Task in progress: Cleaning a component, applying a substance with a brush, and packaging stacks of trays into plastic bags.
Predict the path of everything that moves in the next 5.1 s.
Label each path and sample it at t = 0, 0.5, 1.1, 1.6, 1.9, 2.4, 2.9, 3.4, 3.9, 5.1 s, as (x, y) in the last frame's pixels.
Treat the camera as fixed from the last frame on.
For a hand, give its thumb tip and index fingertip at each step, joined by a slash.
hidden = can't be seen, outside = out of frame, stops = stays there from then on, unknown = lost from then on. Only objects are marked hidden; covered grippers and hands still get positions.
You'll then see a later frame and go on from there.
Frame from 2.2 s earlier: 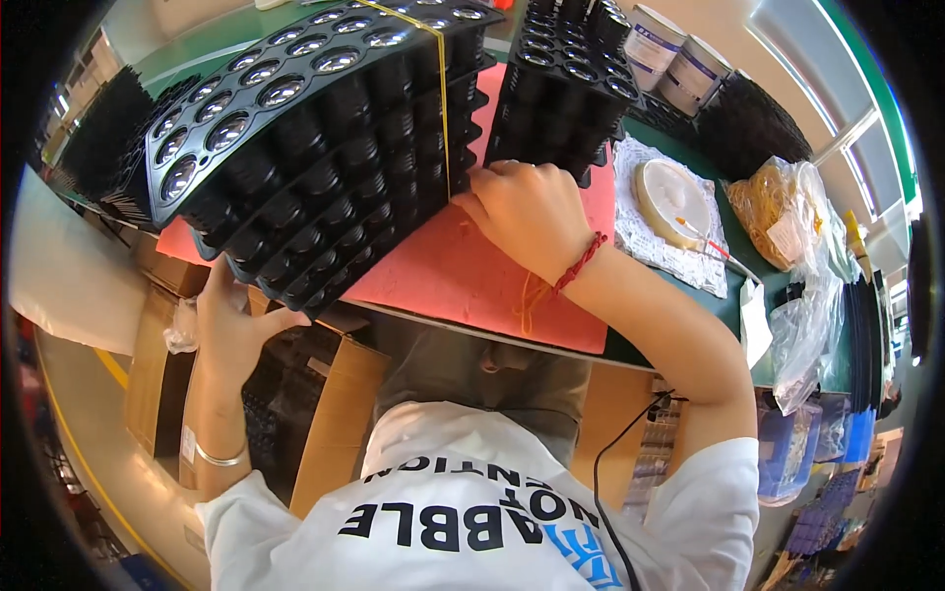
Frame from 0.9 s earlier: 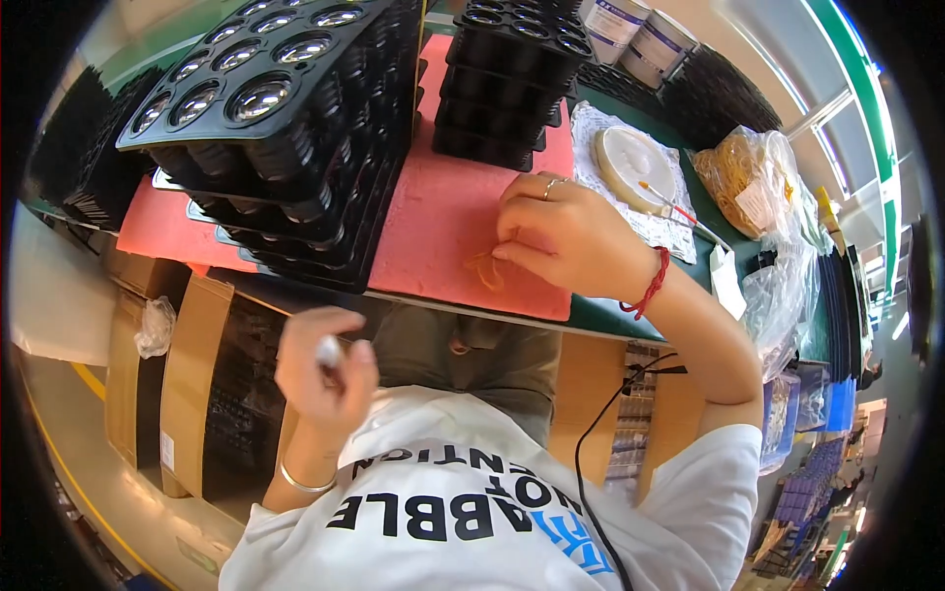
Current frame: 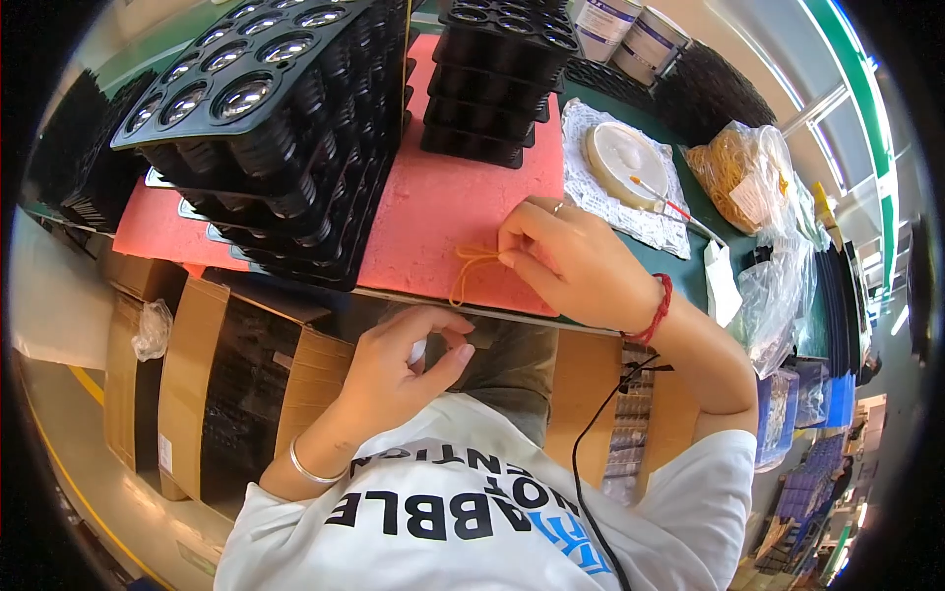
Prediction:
yellow rubber band: (472, 267) (455, 315) (455, 306) (440, 320) (432, 321) (439, 335) (456, 332) (451, 310) (407, 262) (393, 262)
small white wad of cloth: (416, 352) (416, 336) (408, 330) hidden hidden hidden hidden hidden (285, 315) hidden
left hand: (465, 352)/(461, 327) (465, 338)/(462, 305) (457, 334)/(444, 284) (441, 331)/(447, 313) (435, 331)/(440, 319) (437, 351)/(431, 340) (409, 385)/(427, 367) (446, 387)/(465, 353) (330, 304)/(303, 283) (273, 290)/(256, 271)
right hand: (516, 257)/(519, 246) (501, 329)/(493, 321) (494, 325)/(482, 316) (480, 337)/(466, 326) (472, 344)/(466, 332) (483, 311)/(474, 301) (508, 293)/(490, 293) (478, 290)/(439, 272) (444, 268)/(415, 253) (415, 293)/(381, 266)

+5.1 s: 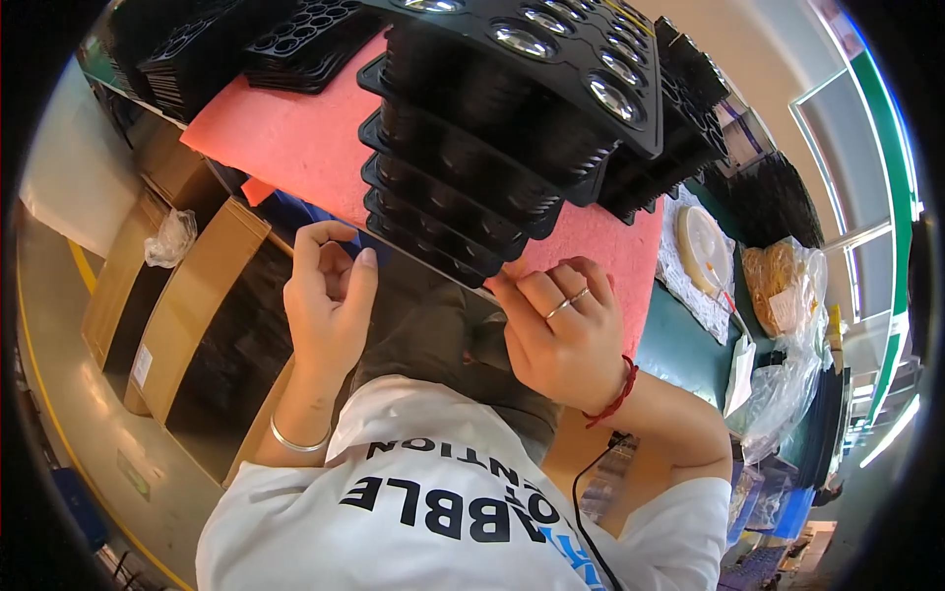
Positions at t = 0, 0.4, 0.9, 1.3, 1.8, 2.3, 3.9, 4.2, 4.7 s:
stack of black lens trays: (495, 126) (497, 124) (483, 126) (481, 125) (470, 137) (488, 136) (536, 141) (540, 154) (538, 154)
yellow rubber band: (511, 272) (506, 274) (494, 267) (488, 292) (480, 325) (472, 358) (462, 122) (478, 133) (495, 123)
small white wad of cloth: hidden hidden hidden hidden hidden hidden (291, 321) (356, 300) (403, 294)
left hand: (366, 253)/(351, 227) (399, 247)/(413, 270) (410, 254)/(422, 275) (410, 248)/(416, 280) (398, 267)/(406, 295) (475, 397)/(485, 336) (234, 313)/(312, 311) (315, 252)/(341, 286) (362, 250)/(372, 288)
right hand: (520, 307)/(502, 273) (510, 322)/(492, 283) (514, 317)/(491, 281) (520, 312)/(490, 280) (521, 318)/(489, 287) (515, 374)/(474, 370) (744, 141)/outside (716, 167)/outside (665, 228)/outside

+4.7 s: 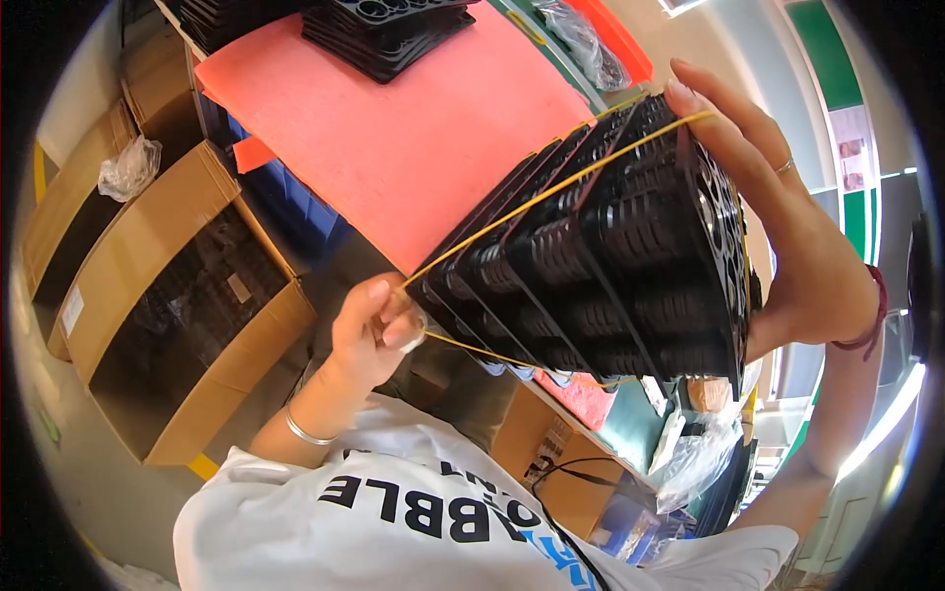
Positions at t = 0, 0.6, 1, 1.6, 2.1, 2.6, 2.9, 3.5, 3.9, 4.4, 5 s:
stack of black lens trays: (598, 251) (588, 231) (605, 250) (571, 214) (538, 157) stops
yellow rubber band: (554, 192) (541, 362) (736, 211) (714, 216) (710, 277) stops
clear plastic bag: (701, 461) (701, 461) (701, 461) (701, 461) (701, 461) (702, 467) (761, 453) (630, 386) (590, 399) (607, 371) (619, 356)
small white wad of cloth: (412, 334) (423, 350) (430, 360) (414, 376) hidden hidden hidden hidden hidden hidden hidden
left hand: (378, 278)/(377, 318) (461, 334)/(427, 332) (413, 329)/(428, 305) (423, 354)/(428, 362) (427, 373)/(427, 380) (438, 395)/(442, 400) (473, 476)/(481, 469) (589, 419)/(606, 399) (577, 379)/(578, 351) (590, 345)/(587, 344) (629, 365)/(639, 351)
right hand: (700, 370)/(667, 119) (765, 316)/(792, 138) (783, 320)/(811, 189) (808, 228)/(805, 156) (772, 398)/(782, 396) (734, 456)/(729, 459) (772, 464)/(776, 452) (640, 476)/(642, 472) (621, 489)/(640, 466) (639, 403)/(645, 381) (610, 423)/(641, 352)

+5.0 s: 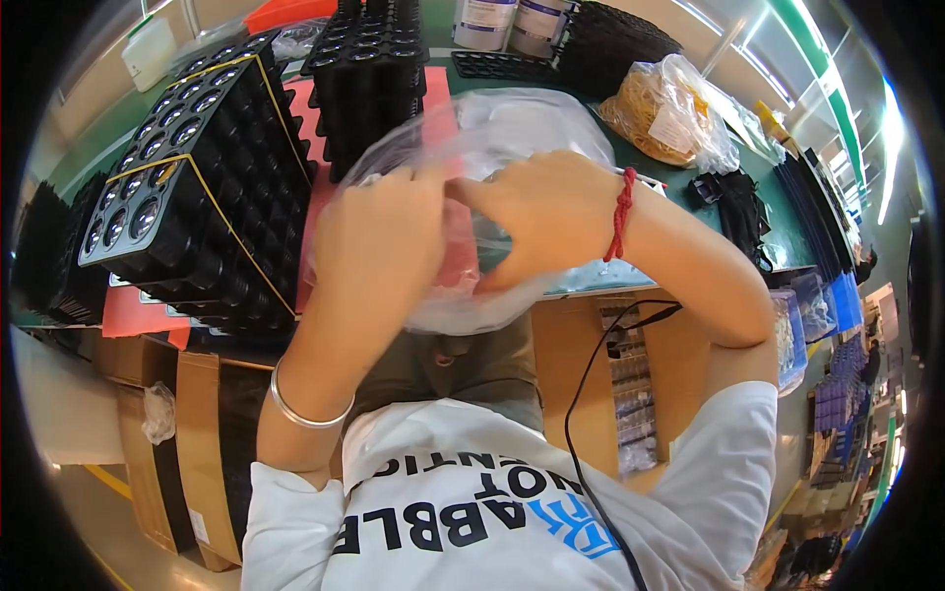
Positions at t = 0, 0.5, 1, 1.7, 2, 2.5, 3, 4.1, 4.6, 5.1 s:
stack of black lens trays: (204, 195) (204, 195) (204, 195) (212, 197) (185, 205) (116, 229) (368, 130) (458, 152) (459, 143) (447, 149)
yellow rubber band: (196, 168) (196, 168) (196, 168) (243, 162) (214, 157) (93, 187) (454, 143) (621, 164) (592, 144) (523, 140)
clear plastic bag: (472, 207) (412, 196) (425, 223) stops
small white wad of cloth: hidden (338, 217) hidden hidden hidden hidden hidden hidden (303, 295) (286, 311)
left hand: (433, 215)/(428, 195) (435, 239)/(436, 191) (262, 359)/(286, 373) (249, 334)/(289, 339) (226, 345)/(267, 344) (177, 392)/(183, 358) (255, 298)/(293, 315) (320, 232)/(355, 242) (319, 239)/(304, 287) (316, 254)/(316, 301)
right hand: (494, 279)/(460, 188) (488, 233)/(488, 212) (341, 114)/(356, 110) (219, 61)/(248, 63) (199, 59)/(242, 58) outside (615, 19)/(573, 7) (684, 134)/(642, 115) (664, 122)/(632, 111) (646, 104)/(613, 100)

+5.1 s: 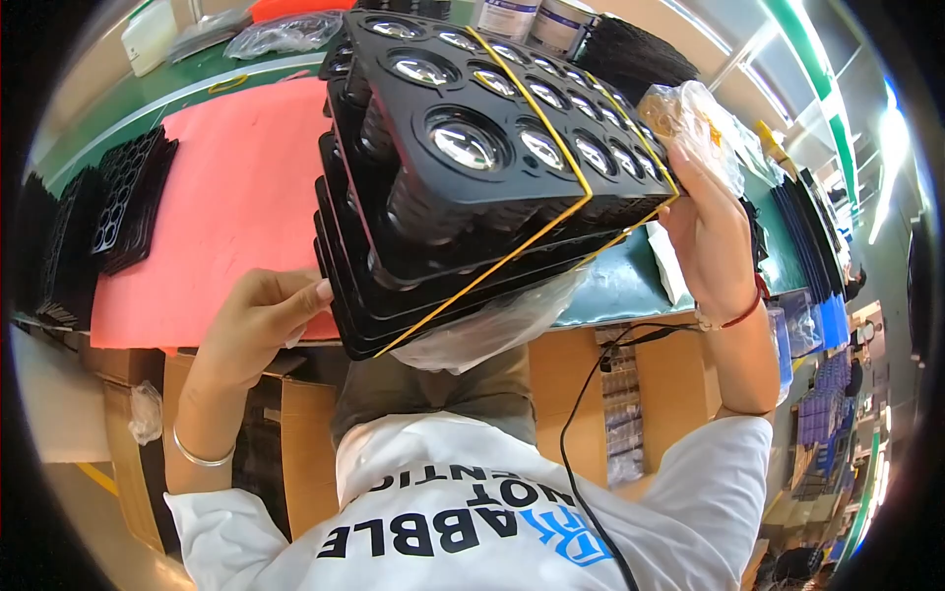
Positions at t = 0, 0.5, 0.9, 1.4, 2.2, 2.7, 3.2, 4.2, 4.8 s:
stack of black lens trays: (480, 177) (488, 183) (444, 204) (382, 208) (504, 170) (486, 206) (514, 207) (494, 186) (458, 190)
yellow rubber band: (588, 197) (591, 225) (412, 302) (255, 323) hidden hidden hidden (349, 291) (455, 241)
white folded tissue: hidden hidden (690, 238) (690, 238) (735, 152) (655, 131) (661, 159) (710, 221) (671, 260)
small white wad of cloth: (292, 338) hidden hidden hidden outside (454, 3) (475, 10) hidden (105, 306)
left hand: (326, 279)/(324, 327) (333, 286)/(345, 307) (296, 334)/(307, 287) (223, 318)/(226, 275) (545, 254)/(567, 9) (577, 276)/(540, 47) (574, 283)/(570, 50) (513, 208)/(552, 31) (213, 333)/(157, 271)
right hand: (682, 147)/(646, 135) (703, 281)/(711, 219) (513, 364)/(507, 361) (635, 273)/(644, 265) (770, 201)/(773, 175) (673, 207)/(662, 190) (677, 227)/(672, 216) (715, 242)/(714, 224) (600, 329)/(592, 312)

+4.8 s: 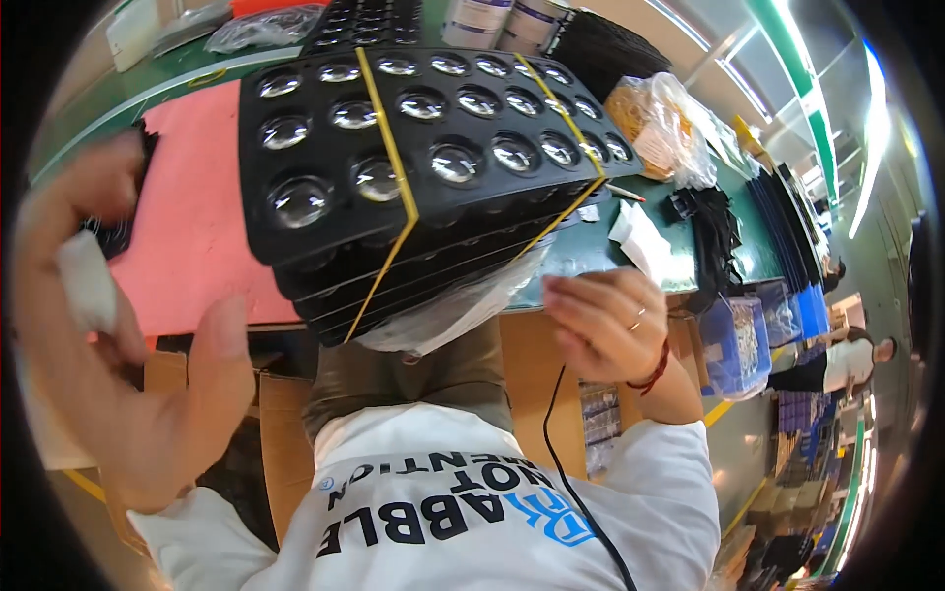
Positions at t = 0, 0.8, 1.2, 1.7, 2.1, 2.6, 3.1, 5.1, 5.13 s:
stack of black lens trays: (421, 177) (421, 177) (421, 177) (411, 158) (439, 147) (413, 135) (425, 157) (423, 179) (422, 173)
yellow rubber band: (412, 219) (412, 219) (412, 219) (474, 202) (503, 187) (492, 189) (379, 167) (331, 218) (335, 220)
clear plastic bag: (458, 307) (464, 313) (478, 316) (445, 328) (418, 337) (386, 349) (500, 256) (433, 308) (433, 305)
small white wad of cloth: (89, 284) (359, 363) (353, 358) (345, 353) (339, 348) (268, 330) hidden hidden hidden
left hand: (187, 311)/(137, 250) (411, 385)/(409, 339) (426, 375)/(423, 340) (415, 367)/(409, 360) (378, 369)/(380, 343) (309, 353)/(307, 344) (273, 330)/(263, 299) (244, 269)/(253, 219) (252, 266)/(260, 218)
right hand: (564, 310)/(555, 292) (439, 372)/(434, 367) (297, 410)/(273, 372) (323, 288)/(300, 239) (336, 286)/(315, 232) (278, 297)/(314, 243) (216, 283)/(221, 241) (406, 365)/(394, 355) (407, 366)/(393, 357)

